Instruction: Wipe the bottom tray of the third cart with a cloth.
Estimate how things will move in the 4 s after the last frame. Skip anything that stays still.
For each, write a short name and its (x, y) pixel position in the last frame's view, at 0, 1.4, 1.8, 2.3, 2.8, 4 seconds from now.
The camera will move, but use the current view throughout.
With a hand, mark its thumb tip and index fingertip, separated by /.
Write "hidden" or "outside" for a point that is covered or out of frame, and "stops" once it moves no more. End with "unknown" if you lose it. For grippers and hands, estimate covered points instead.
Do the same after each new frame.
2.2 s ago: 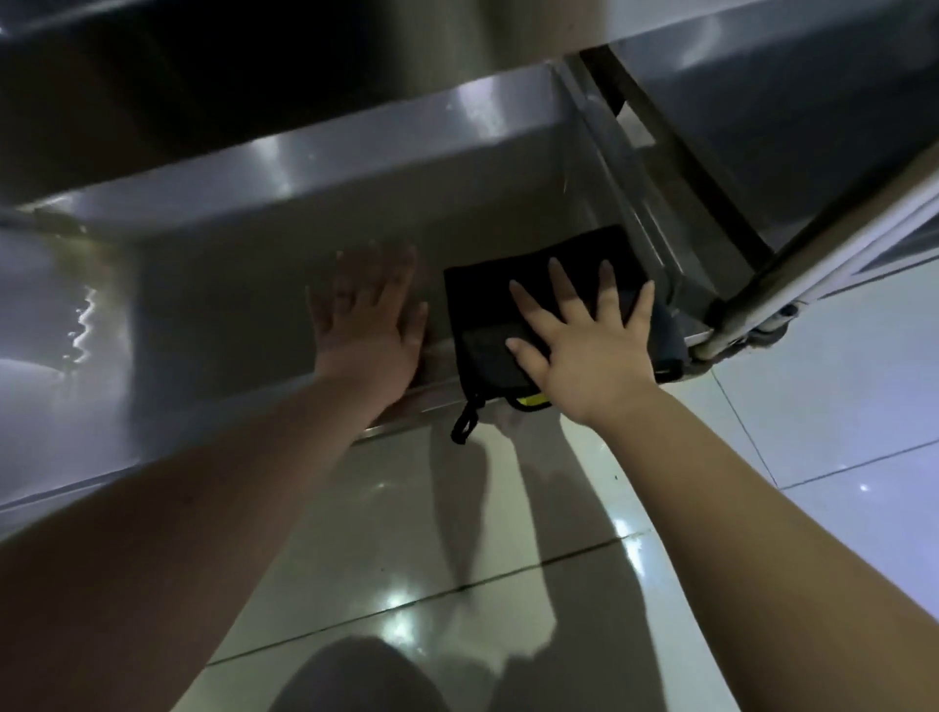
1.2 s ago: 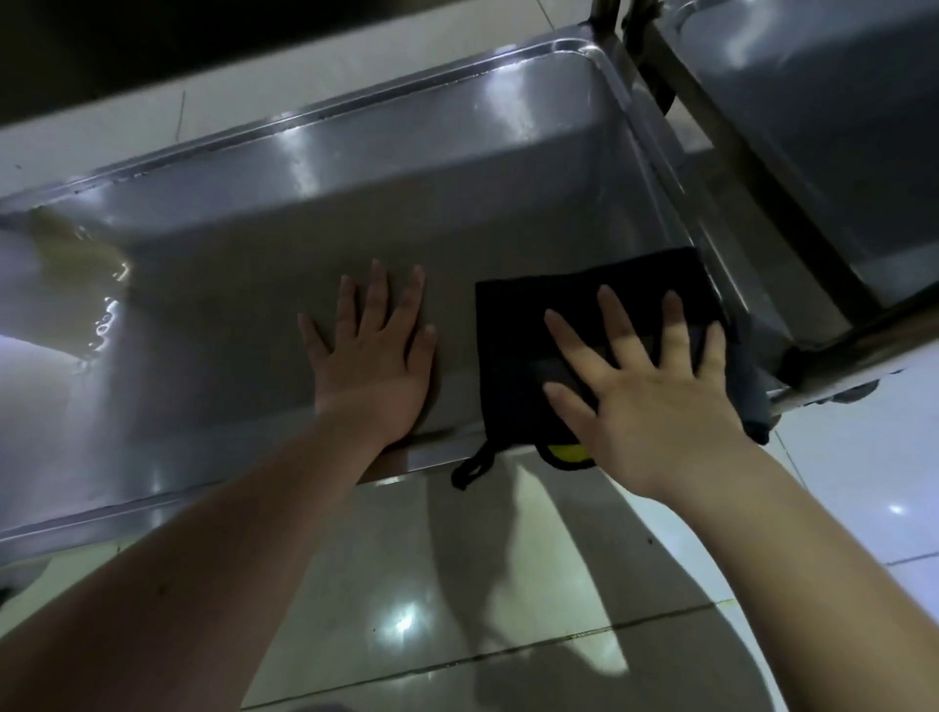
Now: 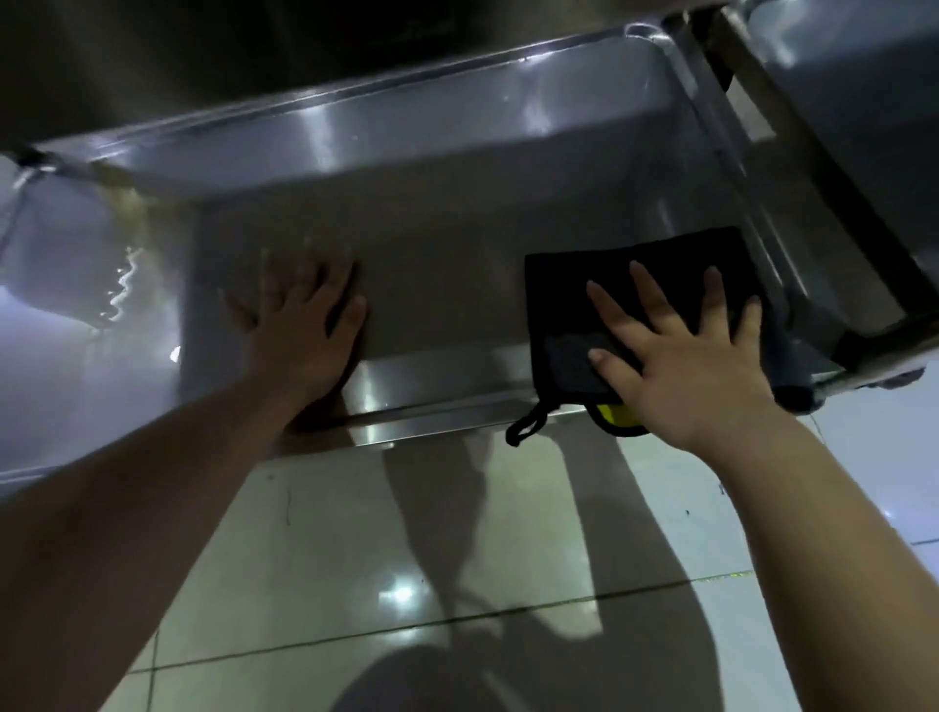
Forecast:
dark cloth with yellow underside: (653, 323) (463, 176) (462, 339) (380, 360) (331, 220) (307, 354)
left hand: (357, 298)/(347, 250) (326, 292)/(315, 243) (329, 294)/(319, 247) (202, 326)/(190, 279) (197, 323)/(192, 277) (188, 318)/(184, 275)
right hand: (596, 347)/(601, 276) (405, 191)/(418, 146) (409, 359)/(410, 297) (330, 384)/(326, 319) (275, 238)/(288, 192) (261, 367)/(270, 305)

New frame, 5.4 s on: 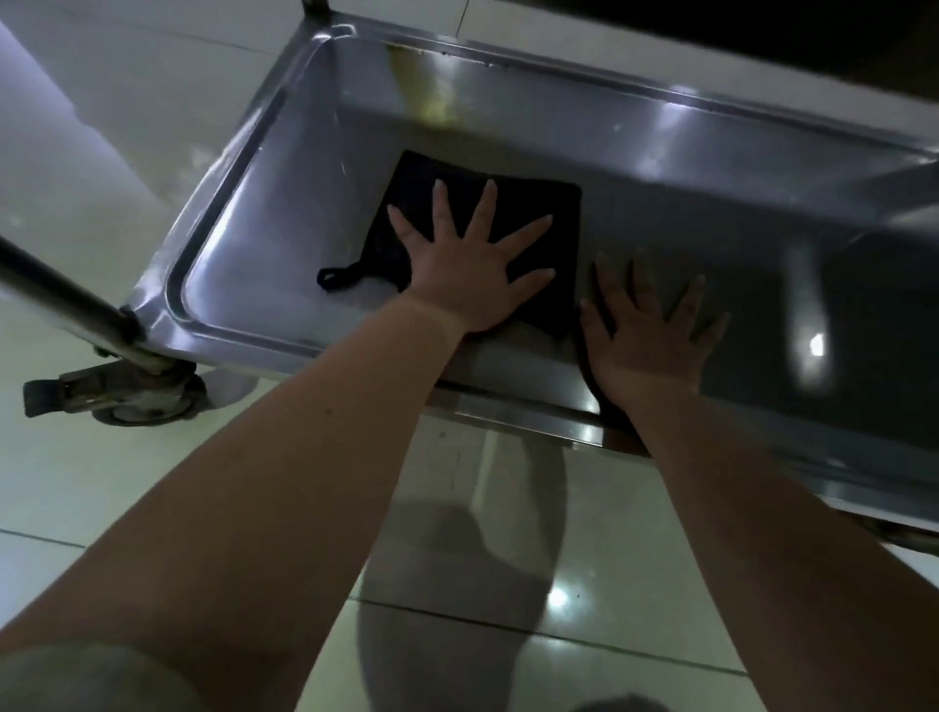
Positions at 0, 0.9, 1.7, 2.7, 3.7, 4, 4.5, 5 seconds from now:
dark cloth with yellow underside: (475, 242) (488, 222) (344, 287) (369, 205) (305, 277) (290, 289) (322, 171) (303, 261)
left hand: (552, 266)/(544, 207) (561, 249)/(551, 193) (418, 327)/(421, 254) (435, 237)/(438, 182) (373, 323)/(378, 253) (363, 327)/(367, 257) (397, 195)/(393, 138) (382, 293)/(384, 226)
right hand: (585, 301)/(605, 254) (586, 297)/(604, 251) (578, 281)/(595, 237) (491, 275)/(501, 227) (491, 273)/(504, 226) (456, 267)/(477, 215) (448, 277)/(465, 225) (449, 271)/(464, 221)

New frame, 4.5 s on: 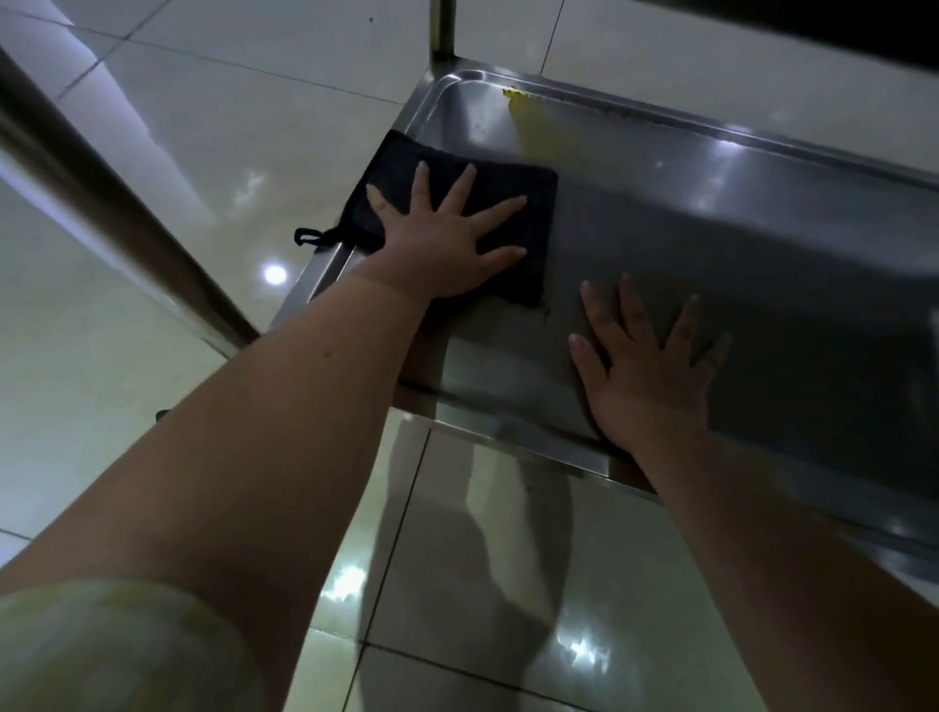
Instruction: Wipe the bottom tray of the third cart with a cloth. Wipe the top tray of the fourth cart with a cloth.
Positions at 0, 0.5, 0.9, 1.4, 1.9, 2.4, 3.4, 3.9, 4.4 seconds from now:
dark cloth with yellow underside: (448, 220) (437, 314) (454, 349) (624, 248) (606, 365) (627, 404) hidden hidden hidden
left hand: (523, 248)/(519, 190) (519, 352)/(519, 282) (537, 397)/(532, 316) (713, 285)/(694, 224) (693, 420)/(687, 342) (633, 404)/(643, 335) unknown
right hand: (576, 336)/(592, 281) (576, 328)/(591, 277) (698, 353)/(723, 299) (716, 354)/(743, 305) (731, 346)/(738, 308) (710, 379)/(706, 357) unknown

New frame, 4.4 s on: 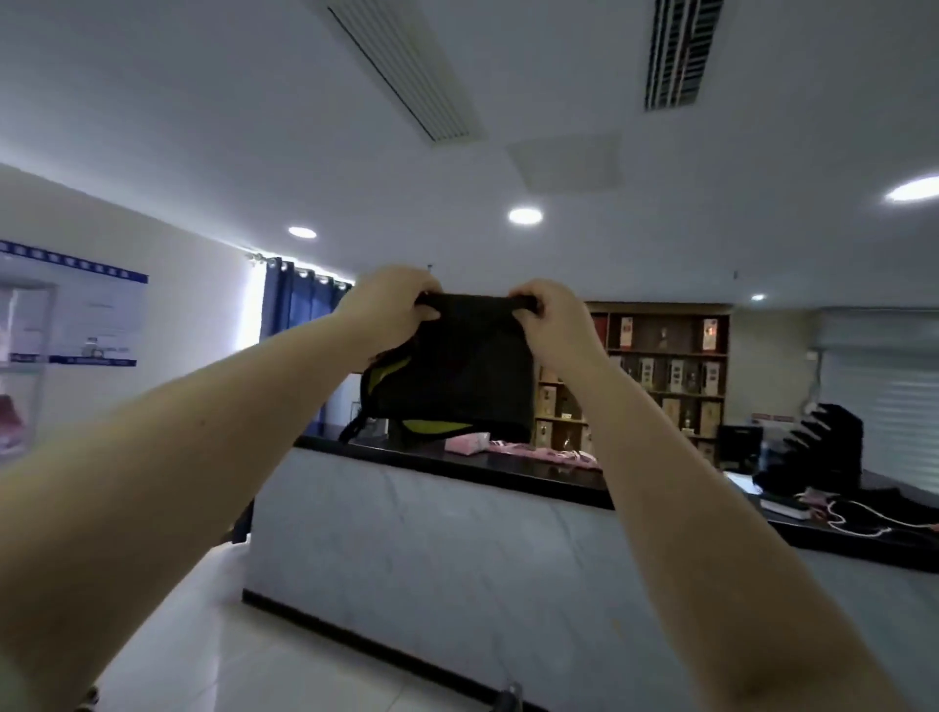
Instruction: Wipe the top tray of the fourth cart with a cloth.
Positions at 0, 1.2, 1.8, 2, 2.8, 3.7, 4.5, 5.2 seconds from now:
dark cloth with yellow underside: (455, 364) (431, 437) (526, 471) (564, 479) (730, 582) outside outside outside
left hand: (432, 308)/(434, 299) (423, 418)/(421, 415) (525, 451)/(530, 449) (559, 459)/(567, 461) (751, 560)/(757, 570) outside outside outside
right hand: (516, 309)/(505, 300) (454, 415)/(455, 411) (549, 462)/(550, 458) (585, 467)/(586, 466) (740, 584)/(747, 582) outside outside outside

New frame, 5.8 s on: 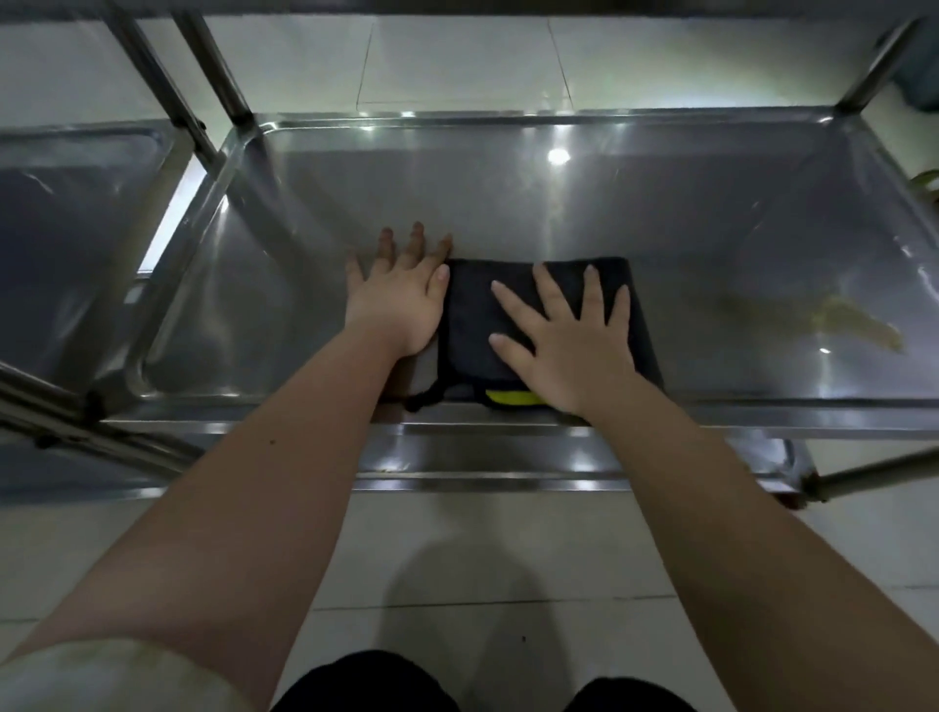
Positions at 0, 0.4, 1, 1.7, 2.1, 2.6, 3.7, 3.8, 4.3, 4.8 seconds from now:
dark cloth with yellow underside: (543, 332) (646, 323) (756, 323) (855, 323) (937, 354) (797, 367) (885, 301) (893, 326) (876, 329) (756, 333)
left hand: (439, 265)/(445, 230) (447, 271)/(449, 237) (650, 287)/(644, 242) (664, 289)/(674, 252) (665, 288)/(671, 250) (666, 286)/(670, 249) (692, 298)/(680, 249) (693, 298)/(681, 249) (548, 298)/(542, 255) (543, 294)/(543, 254)
right hand: (493, 331)/(500, 273) (604, 325)/(609, 271) (711, 316)/(722, 265) (806, 313)/(822, 265) (886, 349)/(899, 301) (765, 362)/(769, 310) (841, 294)/(851, 247) (848, 329)/(853, 275) (822, 325)/(837, 275) (721, 338)/(730, 278)

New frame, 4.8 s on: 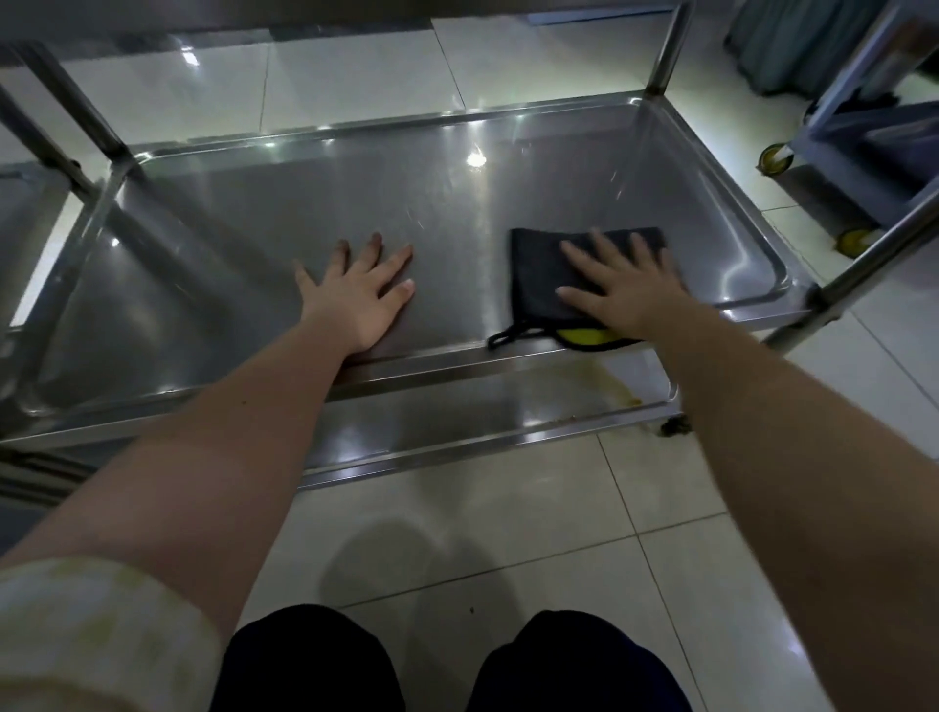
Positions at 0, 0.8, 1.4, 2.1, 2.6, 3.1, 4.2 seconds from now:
dark cloth with yellow underside: (590, 286) (399, 314) (353, 302) (181, 282) (156, 380) (134, 295) (159, 360)
left hand: (409, 278)/(408, 244) (433, 294)/(431, 244) (431, 305)/(393, 253) (251, 275)/(214, 233) (233, 378)/(192, 322) (202, 292)/(172, 246) (240, 362)/(201, 302)
right hand: (561, 294)/(565, 245) (483, 265)/(486, 234) (466, 283)/(472, 250) (322, 297)/(352, 249) (306, 309)/(304, 264) (272, 319)/(280, 271) (271, 303)/(283, 269)

